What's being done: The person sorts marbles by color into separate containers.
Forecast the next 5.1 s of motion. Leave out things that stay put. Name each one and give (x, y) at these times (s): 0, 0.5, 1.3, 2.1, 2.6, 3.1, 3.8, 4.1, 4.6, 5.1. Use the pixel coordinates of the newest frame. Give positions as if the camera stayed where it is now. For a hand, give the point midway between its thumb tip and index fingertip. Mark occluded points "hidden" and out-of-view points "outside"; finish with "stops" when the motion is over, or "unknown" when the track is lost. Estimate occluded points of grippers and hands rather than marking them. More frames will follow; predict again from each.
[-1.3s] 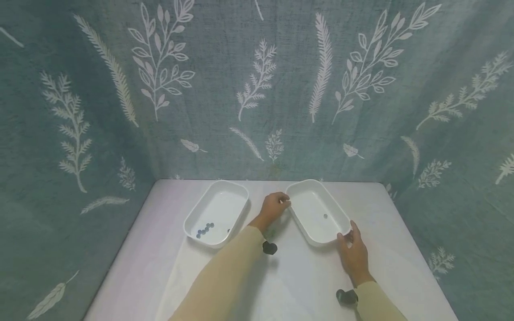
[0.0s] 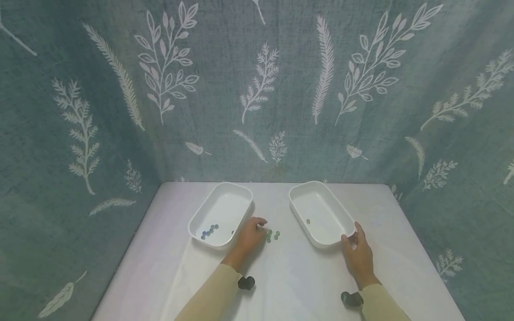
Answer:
green glass marble: (264, 230) (264, 230) (263, 231) (272, 223) (278, 217) (284, 210) (290, 203) (290, 199) (294, 201) (294, 199)
left hand: (259, 225) (256, 228) (259, 228) (268, 220) (275, 213) (280, 207) (286, 201) stops

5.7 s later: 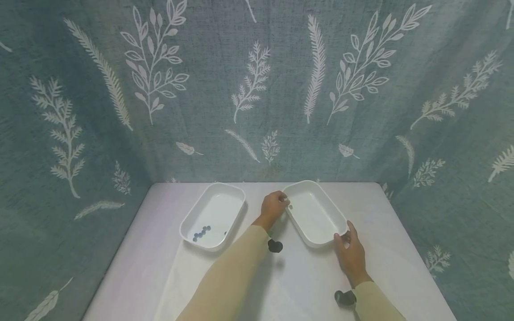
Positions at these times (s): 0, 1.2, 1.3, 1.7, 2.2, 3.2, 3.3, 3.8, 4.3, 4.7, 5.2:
green glass marble: (287, 200) (330, 234) stops
left hand: (281, 199) (280, 203) (278, 206) (273, 215) (266, 227) (255, 238) (255, 238) (256, 239) (256, 238) (256, 238) (262, 233)

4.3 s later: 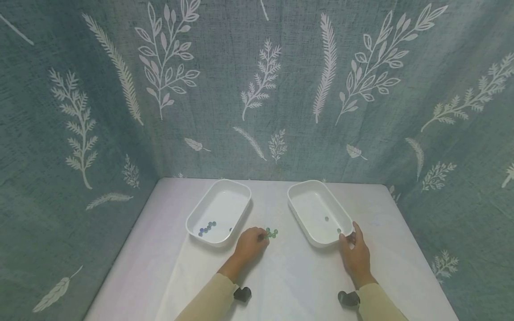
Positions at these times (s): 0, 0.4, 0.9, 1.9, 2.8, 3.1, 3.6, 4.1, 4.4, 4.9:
green glass marble: (265, 237) (265, 237) (271, 234) (287, 218) (298, 213) (303, 212) stops
left hand: (261, 236) (262, 235) (268, 231) (281, 216) (290, 212) stops

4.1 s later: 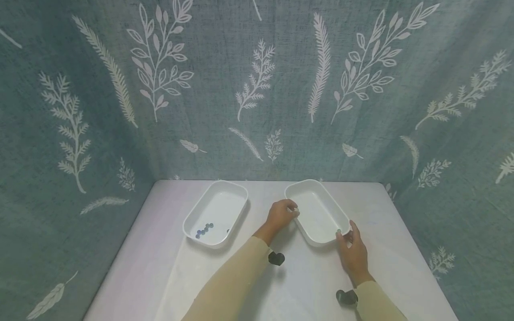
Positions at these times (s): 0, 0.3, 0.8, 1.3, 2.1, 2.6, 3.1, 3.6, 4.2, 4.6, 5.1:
green glass marble: (296, 210) (294, 209) (294, 210) (291, 209) (315, 223) (315, 223) (315, 223) (315, 223) (315, 223) (315, 223) hidden
left hand: (290, 210) (290, 210) (290, 210) (290, 210) (287, 212) (274, 215) (264, 219) (260, 225) (259, 228) (260, 227) (261, 221)

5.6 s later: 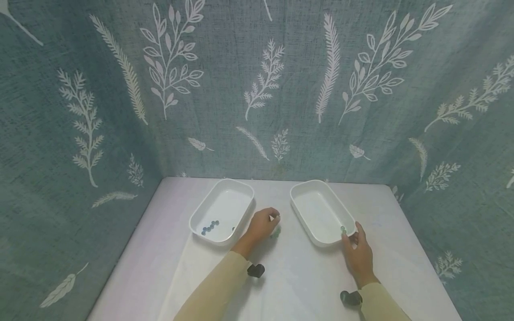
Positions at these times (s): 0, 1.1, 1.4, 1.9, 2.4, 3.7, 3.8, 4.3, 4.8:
green glass marble: (277, 218) (297, 212) (302, 212) (306, 214) (309, 219) (316, 231) stops
left hand: (272, 215) (292, 210) (297, 211) (301, 214) (305, 218) (311, 231) stops

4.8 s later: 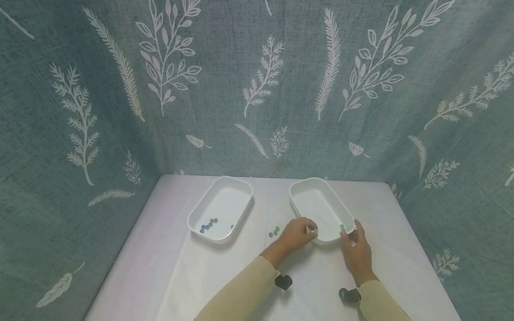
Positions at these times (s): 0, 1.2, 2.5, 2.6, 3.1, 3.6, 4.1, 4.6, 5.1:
green glass marble: (271, 235) hidden (270, 232) (270, 232) (270, 233) (271, 227) (279, 216) (286, 210) (295, 208)
left hand: (310, 231) (280, 223) (266, 231) (266, 232) (266, 233) (268, 225) (275, 216) (282, 210) (290, 208)

